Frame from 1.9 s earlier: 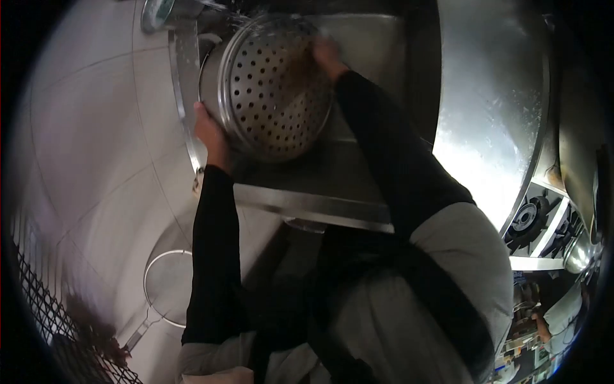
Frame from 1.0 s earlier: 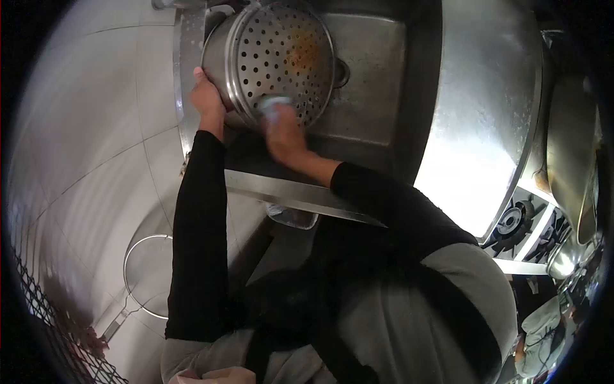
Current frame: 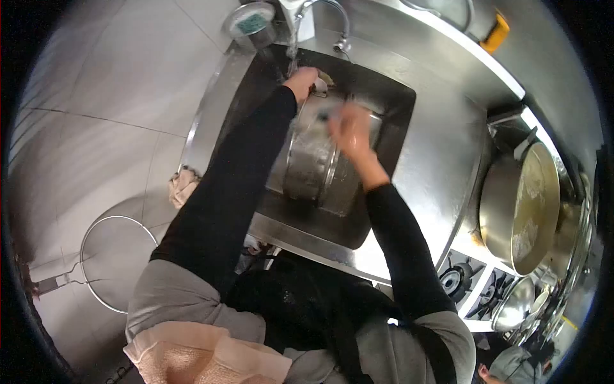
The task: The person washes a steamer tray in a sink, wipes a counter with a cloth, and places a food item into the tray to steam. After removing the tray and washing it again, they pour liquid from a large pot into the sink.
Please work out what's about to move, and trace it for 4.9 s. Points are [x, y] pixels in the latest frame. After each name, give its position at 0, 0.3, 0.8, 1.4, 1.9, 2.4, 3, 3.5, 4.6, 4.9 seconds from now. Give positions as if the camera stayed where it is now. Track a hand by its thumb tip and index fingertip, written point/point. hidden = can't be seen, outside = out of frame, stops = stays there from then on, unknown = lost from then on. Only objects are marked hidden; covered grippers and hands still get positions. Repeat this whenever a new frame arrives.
perforated steel steamer tray: [313, 149] [327, 139] [291, 153] [258, 140] [285, 128] [299, 138] [283, 140] [278, 134] [278, 135] [283, 142]
green and blue sponge: [329, 119] [345, 87] [294, 112] [281, 106] [274, 150] [316, 121] [316, 108] [308, 103] [297, 90] [308, 105]
left hand: [319, 76]/[318, 76] [314, 78]/[313, 76] [256, 175]/[248, 185] [238, 104]/[238, 110] [248, 110]/[247, 125] [276, 96]/[268, 106] [249, 112]/[249, 116] [248, 102]/[242, 117] [244, 106]/[243, 115] [271, 98]/[274, 111]
right hand: [327, 116]/[325, 107] [347, 93]/[340, 84] [303, 114]/[300, 106] [276, 116]/[279, 110] [282, 142]/[285, 139] [327, 115]/[325, 116] [316, 108]/[315, 110] [305, 105]/[308, 105] [301, 86]/[304, 79] [292, 116]/[295, 111]

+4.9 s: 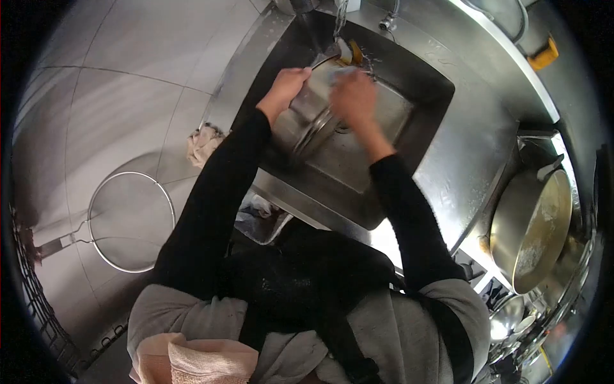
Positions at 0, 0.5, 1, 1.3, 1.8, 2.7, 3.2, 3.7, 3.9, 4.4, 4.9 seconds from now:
perforated steel steamer tray: [315, 110] [327, 98] [329, 98] [330, 100] [333, 99] [347, 118] [329, 102] [360, 122] [363, 117] [357, 139] [332, 125]
green and blue sponge: [343, 77] [316, 10] outside outside outside outside outside outside hidden hidden hidden
left hand: [309, 64]/[309, 78] [325, 56]/[310, 47] [351, 50]/[345, 40] [342, 48]/[332, 38] [322, 46]/[318, 53] [314, 163]/[312, 151] [310, 68]/[306, 83] [353, 113]/[349, 110] [379, 141]/[377, 124] [363, 119]/[360, 112] [267, 64]/[265, 76]
right hand: [329, 86]/[331, 81] outside [407, 33]/[398, 32] [353, 6]/[341, 14] [335, 32]/[343, 33] [368, 102]/[371, 100] [317, 117]/[351, 98] [370, 71]/[401, 74] [388, 97]/[413, 97] [358, 114]/[371, 107] [330, 118]/[351, 123]

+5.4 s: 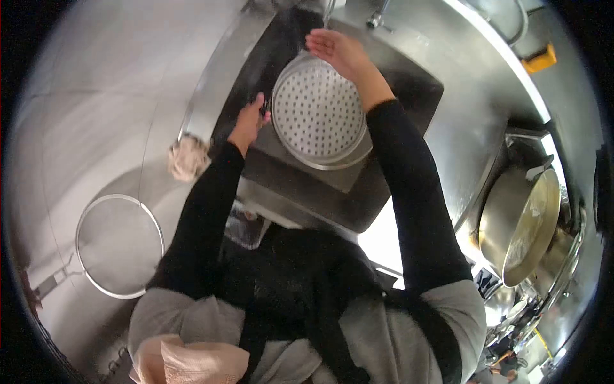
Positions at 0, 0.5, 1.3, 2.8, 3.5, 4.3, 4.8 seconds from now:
perforated steel steamer tray: [322, 110] [319, 107] [330, 110] [321, 113] [317, 117] [305, 130] [301, 123]
left hand: [259, 91]/[265, 99] [254, 88]/[262, 94] [259, 89]/[268, 95] [268, 111]/[265, 120] [265, 107]/[260, 114] [260, 154]/[243, 141] [259, 156]/[240, 146]
right hand: [322, 35]/[311, 36] [351, 6]/[340, 5] [292, 158]/[306, 153] [293, 120]/[292, 117] [333, 158]/[338, 151] [300, 55]/[307, 61] outside

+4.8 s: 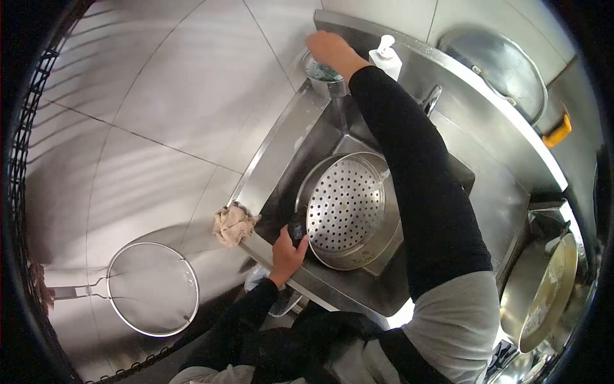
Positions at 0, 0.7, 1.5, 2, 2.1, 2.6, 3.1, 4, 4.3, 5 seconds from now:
perforated steel steamer tray: [349, 209] [342, 210] [347, 219] [353, 224] [351, 226] [354, 227] [351, 226] [355, 220] stops
green and blue sponge: [326, 71] [338, 53] hidden hidden hidden hidden hidden hidden hidden hidden
small dark scouring pad: hidden hidden [353, 200] hidden hidden hidden hidden [338, 258] [338, 259] [373, 182]
right hand: [315, 50]/[315, 46] [330, 68]/[332, 55] [357, 202]/[351, 197] [337, 253]/[336, 245] [354, 256]/[350, 252] [358, 261]/[362, 256] [342, 259]/[336, 256] [357, 254]/[355, 245] [366, 244]/[369, 237] [369, 172]/[368, 176]

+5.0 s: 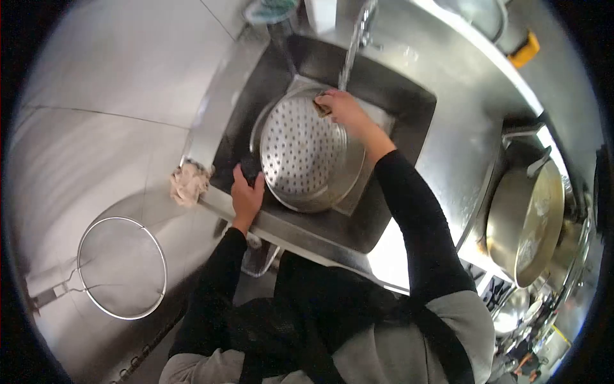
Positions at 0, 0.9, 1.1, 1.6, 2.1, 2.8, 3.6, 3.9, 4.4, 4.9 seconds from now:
perforated steel steamer tray: [309, 151] [329, 135] [348, 137] [368, 147] [328, 139] [338, 130] [312, 129] [318, 140] [323, 142] [323, 146]
left hand: [260, 172]/[240, 163] [267, 111]/[272, 123] [298, 78]/[306, 94] [399, 71]/[376, 60] [314, 91]/[324, 93] [326, 77]/[332, 79] [269, 107]/[279, 100] [306, 116]/[311, 113] [277, 109]/[283, 118] [259, 128]/[271, 141]
right hand: [313, 96]/[314, 102] [315, 73]/[311, 65] [315, 124]/[314, 130] [396, 130]/[390, 144] [352, 69]/[350, 65] [392, 52]/[374, 52] [323, 44]/[323, 29] [330, 123]/[329, 102] [300, 154]/[305, 139] [317, 66]/[307, 72]

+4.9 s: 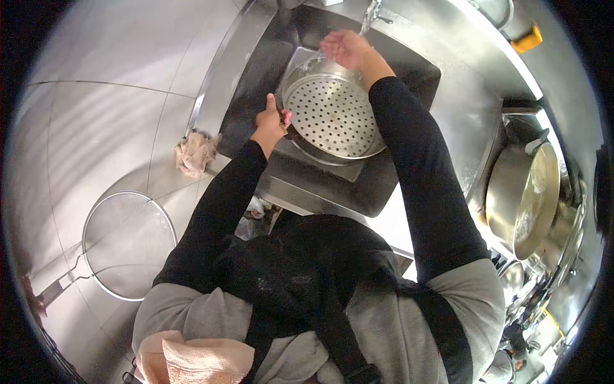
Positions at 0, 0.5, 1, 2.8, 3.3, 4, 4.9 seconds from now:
perforated steel steamer tray: [334, 110] [331, 101] [356, 140] hidden [475, 305] [444, 287] [449, 331]
left hand: [270, 91]/[281, 104] [271, 95]/[274, 99] [289, 64]/[299, 68] unknown
right hand: [331, 32]/[321, 38] [326, 56]/[313, 60] [363, 113]/[369, 125] unknown

